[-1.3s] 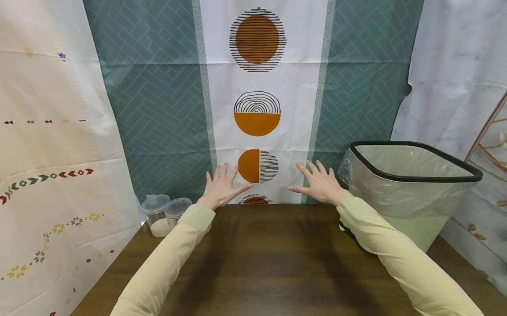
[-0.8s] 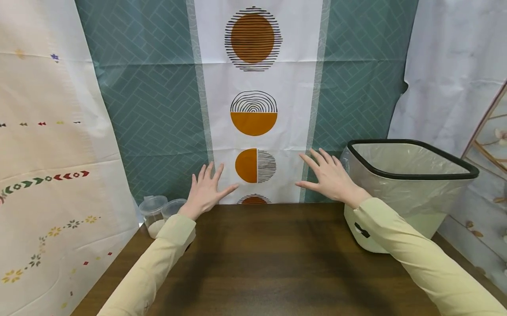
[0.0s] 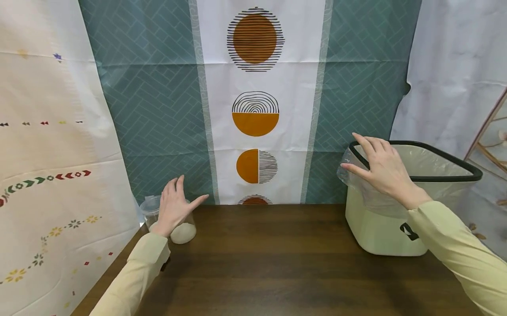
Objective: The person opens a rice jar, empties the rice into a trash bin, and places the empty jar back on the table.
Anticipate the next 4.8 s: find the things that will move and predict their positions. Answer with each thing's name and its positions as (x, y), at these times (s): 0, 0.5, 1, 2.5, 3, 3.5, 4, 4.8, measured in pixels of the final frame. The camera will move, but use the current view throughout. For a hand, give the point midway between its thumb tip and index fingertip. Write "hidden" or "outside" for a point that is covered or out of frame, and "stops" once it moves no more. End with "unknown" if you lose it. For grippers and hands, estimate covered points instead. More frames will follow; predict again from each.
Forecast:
clear plastic rice jar with lid: (182, 224) (182, 224) (182, 224) (183, 220) (188, 219) (189, 216) (190, 214) (197, 214)
pale green trash bin with black rim: (402, 197) (402, 197) (402, 197) (402, 197) (400, 197) (400, 197) (397, 196) (387, 196)
left hand: (191, 187) (173, 202) (171, 208) (177, 218) (179, 215) (182, 213) (185, 209) (193, 208)
right hand: (346, 152) (379, 152) (403, 155) (436, 167) (439, 175) (441, 178) (436, 179) (424, 180)

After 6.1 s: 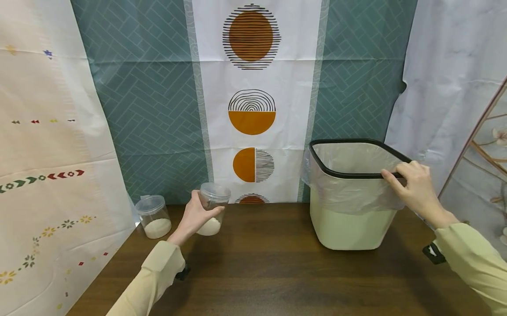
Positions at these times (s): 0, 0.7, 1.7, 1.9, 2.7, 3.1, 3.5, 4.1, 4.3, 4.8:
clear plastic rice jar with lid: (212, 210) (219, 209) (229, 210) (232, 211) (246, 214) (248, 216) (253, 217) (262, 217) stops
pale green trash bin with black rim: (354, 195) (343, 194) (319, 194) (314, 194) (293, 192) (286, 191) (281, 191) stops
left hand: (210, 202) (218, 201) (230, 204) (233, 204) (246, 209) (249, 212) (252, 213) (262, 213) stops
right hand: (386, 177) (372, 177) (339, 178) (333, 177) (308, 174) (300, 173) (295, 172) stops

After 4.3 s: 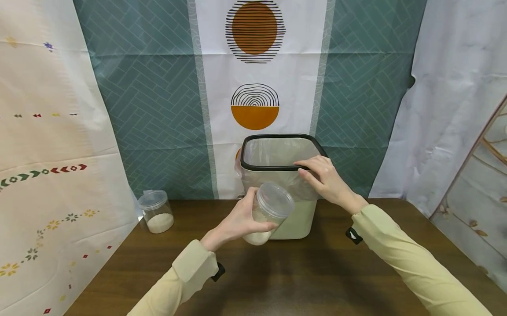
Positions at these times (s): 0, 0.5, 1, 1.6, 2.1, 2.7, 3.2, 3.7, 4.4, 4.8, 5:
clear plastic rice jar with lid: (267, 213) (268, 213) (269, 211) (271, 205) (274, 203) (275, 202) (278, 201) (277, 201) (277, 206) (276, 210) (276, 212)
left hand: (268, 210) (267, 209) (269, 207) (272, 200) (273, 198) (275, 202) (276, 200) (275, 199) (276, 205) (275, 209) (275, 211)
right hand: (295, 169) (295, 169) (294, 181) (290, 190) (287, 189) (286, 189) (283, 188) (284, 185) (282, 189) stops

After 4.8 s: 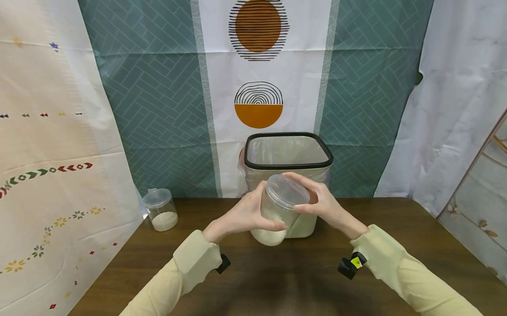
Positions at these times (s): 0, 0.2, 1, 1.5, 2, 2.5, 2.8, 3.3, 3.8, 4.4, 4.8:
left hand: (279, 208) (278, 210) (274, 202) (274, 199) (274, 199) (274, 202) (275, 206) stops

